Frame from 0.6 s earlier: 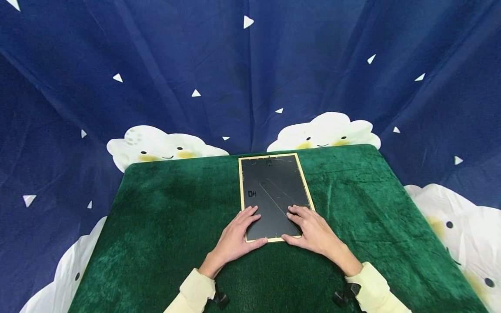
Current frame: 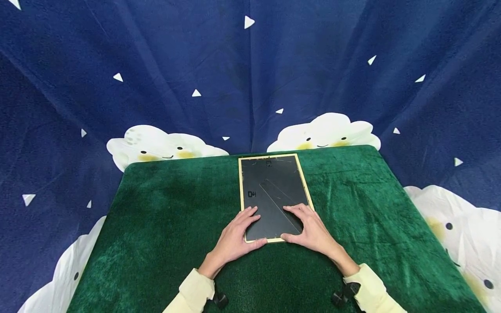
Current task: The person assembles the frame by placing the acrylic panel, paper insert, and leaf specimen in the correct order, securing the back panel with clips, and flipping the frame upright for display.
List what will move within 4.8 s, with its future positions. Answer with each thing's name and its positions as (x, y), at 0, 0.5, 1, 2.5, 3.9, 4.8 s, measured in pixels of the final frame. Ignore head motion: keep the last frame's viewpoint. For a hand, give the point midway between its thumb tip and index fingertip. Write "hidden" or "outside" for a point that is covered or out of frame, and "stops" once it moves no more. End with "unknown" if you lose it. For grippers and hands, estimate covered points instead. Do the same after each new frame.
left hand: (265, 228) (266, 228) (266, 228) (265, 227) (249, 208) (249, 207)
right hand: (284, 222) (284, 220) (281, 218) (287, 238) (287, 219) (287, 220)

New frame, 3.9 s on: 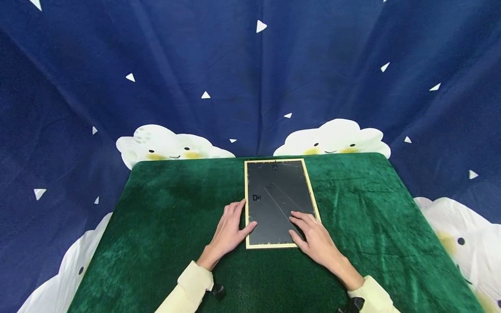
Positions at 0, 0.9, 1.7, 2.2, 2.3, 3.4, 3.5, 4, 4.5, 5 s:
left hand: (254, 211) (253, 211) (253, 209) (253, 208) (253, 208) (254, 210) (255, 210) (268, 219) stops
right hand: (291, 225) (291, 225) (291, 225) (291, 225) (291, 225) (291, 225) (291, 226) (295, 223) (310, 214) (311, 215)

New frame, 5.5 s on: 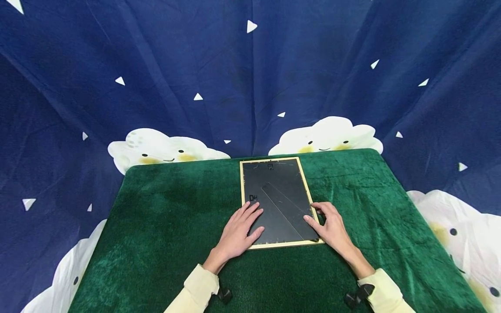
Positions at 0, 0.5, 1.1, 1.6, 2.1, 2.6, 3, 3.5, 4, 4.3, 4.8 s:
right hand: (310, 211) (309, 211) (309, 212) (308, 212) (307, 212) (307, 211) (307, 210) (308, 199) stops

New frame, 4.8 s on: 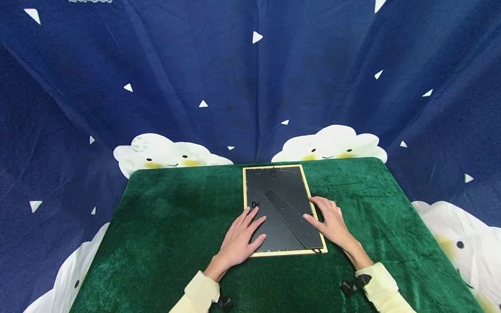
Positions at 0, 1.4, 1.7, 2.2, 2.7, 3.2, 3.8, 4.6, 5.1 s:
right hand: (308, 207) (307, 207) (306, 207) (306, 206) (307, 205) (307, 199) (289, 189) (276, 173) (274, 173)

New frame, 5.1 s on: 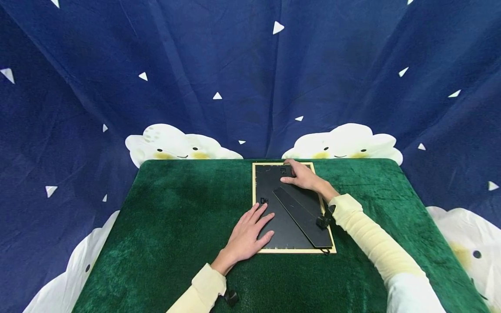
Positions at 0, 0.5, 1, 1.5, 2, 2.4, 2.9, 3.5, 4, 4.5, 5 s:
right hand: (284, 171) (284, 171) (284, 171) (284, 172) (285, 173) (285, 172) (291, 173) (315, 193) (323, 204) (320, 205) (318, 208)

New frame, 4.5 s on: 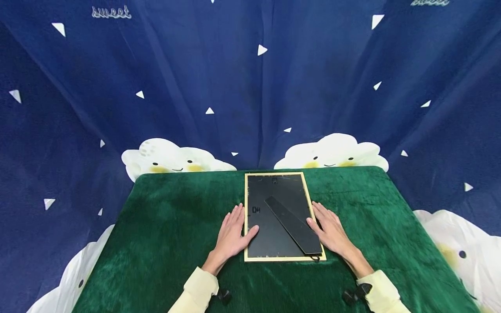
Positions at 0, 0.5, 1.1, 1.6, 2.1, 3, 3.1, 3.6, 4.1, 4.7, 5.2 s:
wooden picture frame with black back and stand: (279, 215) (279, 215) (278, 214) (275, 209) (270, 200) (264, 181) (264, 180) (263, 178) (264, 181) stops
left hand: (253, 216) (248, 215) (247, 214) (242, 208) (237, 202) (234, 196) (233, 195) (233, 194) (233, 197) stops
right hand: (311, 211) (309, 214) (307, 213) (306, 212) (305, 206) (300, 190) (300, 189) (302, 187) (303, 202) (294, 222) (293, 230)

